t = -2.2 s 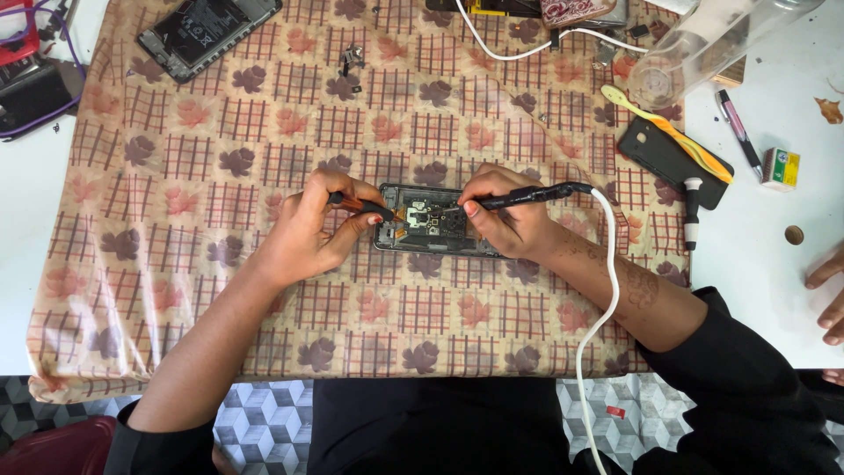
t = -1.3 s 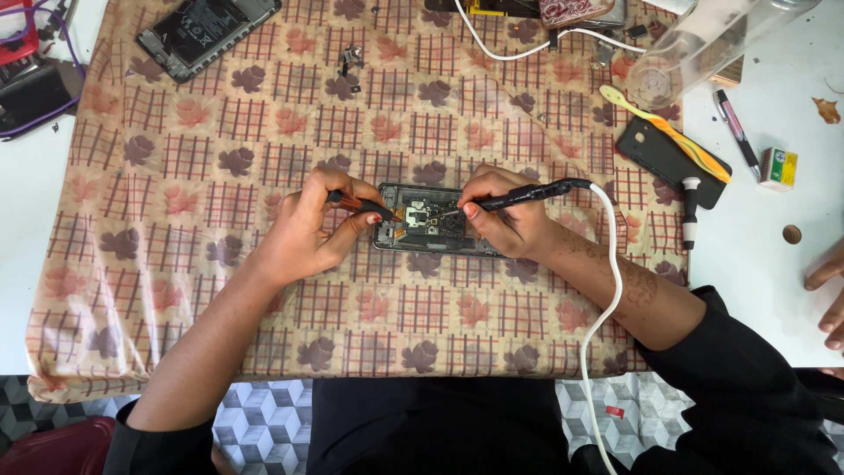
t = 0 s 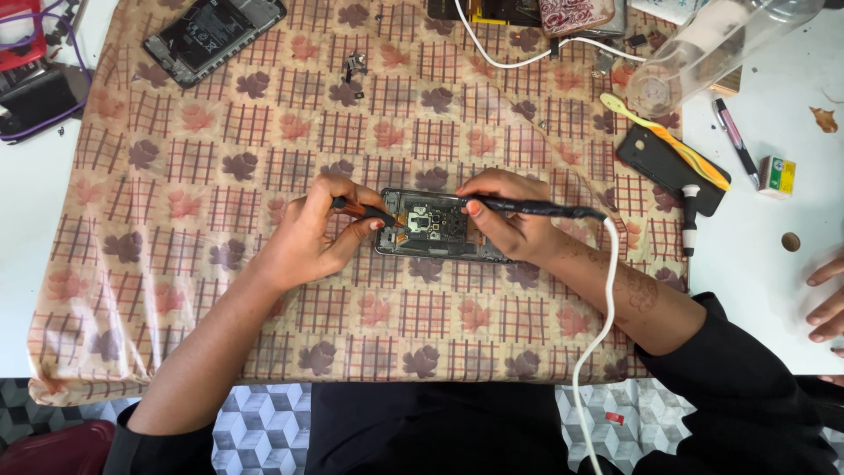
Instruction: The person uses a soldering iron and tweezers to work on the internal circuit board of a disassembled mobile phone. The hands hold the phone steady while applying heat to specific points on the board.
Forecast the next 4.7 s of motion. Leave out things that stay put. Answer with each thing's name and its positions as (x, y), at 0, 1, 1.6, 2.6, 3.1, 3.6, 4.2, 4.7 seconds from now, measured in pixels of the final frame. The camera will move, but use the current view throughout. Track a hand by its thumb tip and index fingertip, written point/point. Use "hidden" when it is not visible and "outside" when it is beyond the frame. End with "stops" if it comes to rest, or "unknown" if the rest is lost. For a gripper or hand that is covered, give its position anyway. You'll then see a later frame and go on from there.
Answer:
black soldering iron with white cord: (525, 206) (520, 225) (520, 210) stops
right hand: (470, 205)/(466, 197) (467, 222)/(475, 219) (469, 213)/(472, 213) stops

